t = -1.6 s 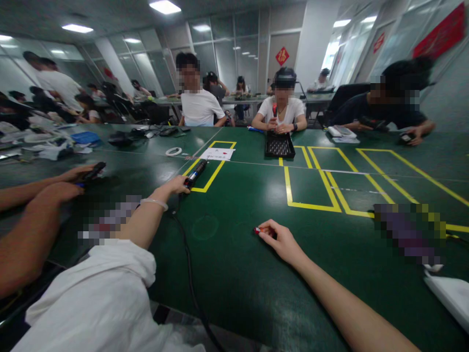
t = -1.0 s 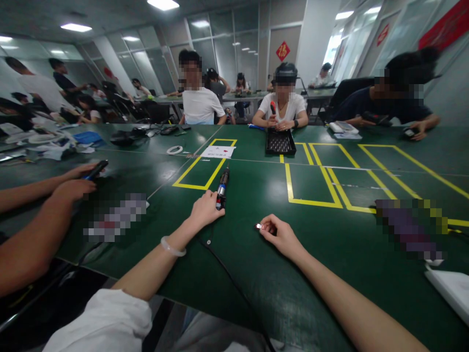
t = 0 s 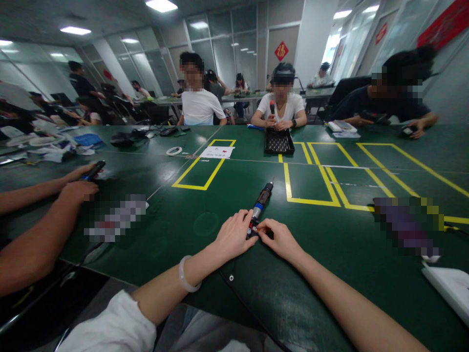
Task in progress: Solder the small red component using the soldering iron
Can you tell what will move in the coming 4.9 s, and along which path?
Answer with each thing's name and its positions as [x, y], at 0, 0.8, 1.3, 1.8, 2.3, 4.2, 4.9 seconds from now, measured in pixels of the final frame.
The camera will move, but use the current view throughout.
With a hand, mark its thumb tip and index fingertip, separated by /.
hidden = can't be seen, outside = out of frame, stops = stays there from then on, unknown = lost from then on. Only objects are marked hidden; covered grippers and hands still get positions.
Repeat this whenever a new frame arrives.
black and blue corded soldering tool: [259, 208] [216, 182] [199, 172] [196, 173] [196, 173] [203, 176] [246, 205]
left hand: [255, 236]/[256, 212] [213, 196]/[211, 183] [196, 186]/[192, 176] [224, 181]/[226, 183] [261, 220]/[266, 217] [205, 193]/[200, 183] [245, 234]/[245, 213]

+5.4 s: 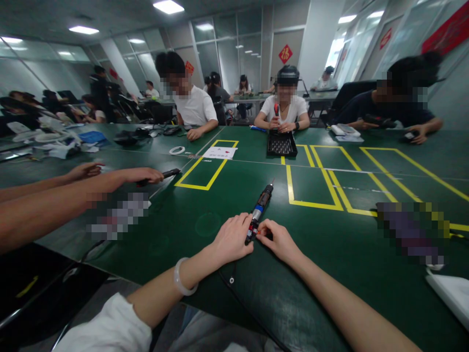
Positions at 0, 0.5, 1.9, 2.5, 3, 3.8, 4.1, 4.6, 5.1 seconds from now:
black and blue corded soldering tool: [259, 211] [258, 206] [200, 173] [200, 173] [200, 173] [200, 173] [200, 173] [201, 173] [206, 177]
small red component: [254, 231] hidden hidden [260, 230] stops
left hand: [251, 242]/[255, 218] [254, 230]/[253, 208] [213, 180]/[211, 180] [261, 231]/[269, 219] [259, 228]/[259, 224] [263, 230]/[264, 224] [262, 228]/[263, 225] [205, 189]/[200, 174] [209, 194]/[203, 183]
right hand: [259, 235]/[259, 234] [263, 233]/[257, 226] [263, 232]/[258, 232] [261, 233]/[260, 231] [263, 231]/[262, 226] [265, 223]/[263, 230] [263, 227]/[264, 224] stops

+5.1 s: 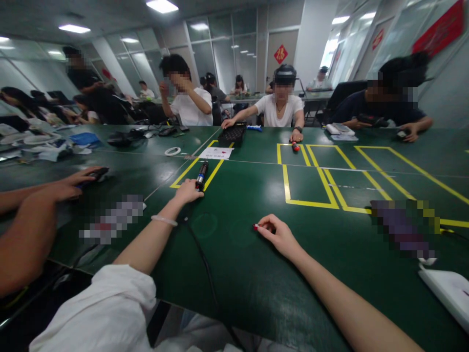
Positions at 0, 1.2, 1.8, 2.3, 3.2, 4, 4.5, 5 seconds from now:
black and blue corded soldering tool: [202, 178] [253, 211] [249, 203] [210, 178] [191, 174] stops
small red component: [256, 227] [255, 229] [244, 220] hidden hidden [259, 223] stops
left hand: [205, 195]/[199, 185] [250, 236]/[251, 214] [248, 222]/[245, 203] [209, 193]/[204, 182] [209, 179]/[207, 179] [261, 227]/[260, 222] [261, 227]/[260, 224] [252, 215]/[253, 212]

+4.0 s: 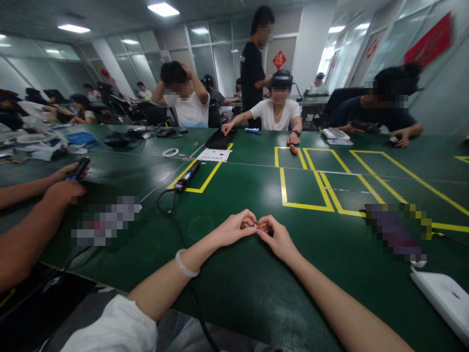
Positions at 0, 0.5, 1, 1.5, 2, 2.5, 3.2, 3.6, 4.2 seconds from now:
black and blue corded soldering tool: [188, 176] [188, 176] [188, 176] [190, 175] [191, 179] [231, 201] [252, 211] [253, 210] [223, 189]
left hand: [258, 229]/[257, 225] [258, 230]/[257, 227] [248, 218]/[250, 215] [187, 188]/[183, 177] [190, 196]/[187, 187] [233, 226]/[231, 208] [250, 239]/[252, 216] [258, 233]/[252, 214] [221, 205]/[218, 190]

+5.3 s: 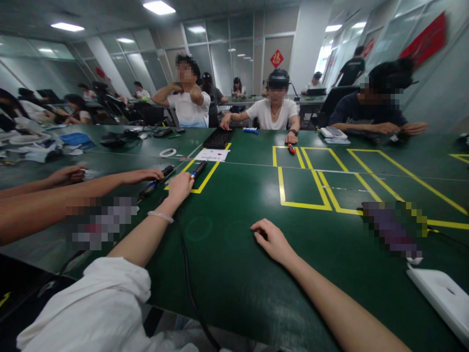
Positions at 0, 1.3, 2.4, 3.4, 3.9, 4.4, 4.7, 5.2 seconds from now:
black and blue corded soldering tool: [194, 176] [191, 178] [193, 176] [203, 183] [235, 199] [253, 211] stops
left hand: [194, 181]/[191, 180] [254, 226]/[256, 223] [195, 190]/[189, 177] [204, 200]/[201, 188] [234, 223]/[233, 205] [247, 240]/[252, 216] [247, 240]/[252, 216] [255, 232]/[253, 212]

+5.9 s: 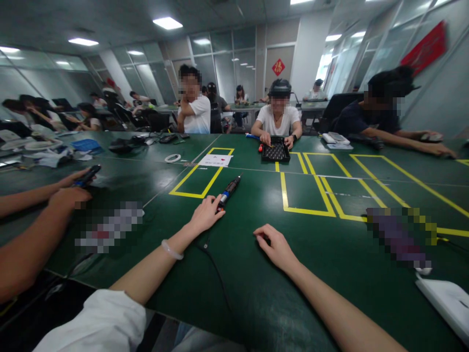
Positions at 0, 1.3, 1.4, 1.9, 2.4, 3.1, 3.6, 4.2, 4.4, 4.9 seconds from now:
black and blue corded soldering tool: [226, 195] [194, 181] [194, 181] [194, 181] [194, 181] [194, 181] [194, 181] [195, 180] [197, 180] [221, 192]
small red component: hidden hidden hidden [248, 223] [257, 238] [257, 235] stops
left hand: [224, 211]/[222, 195] [192, 190]/[189, 190] [191, 189]/[188, 189] [247, 224]/[253, 221] [256, 239]/[260, 233] [257, 239]/[258, 234] [237, 216]/[238, 206] [189, 197]/[188, 186] [194, 196]/[192, 187] [223, 212]/[219, 201]

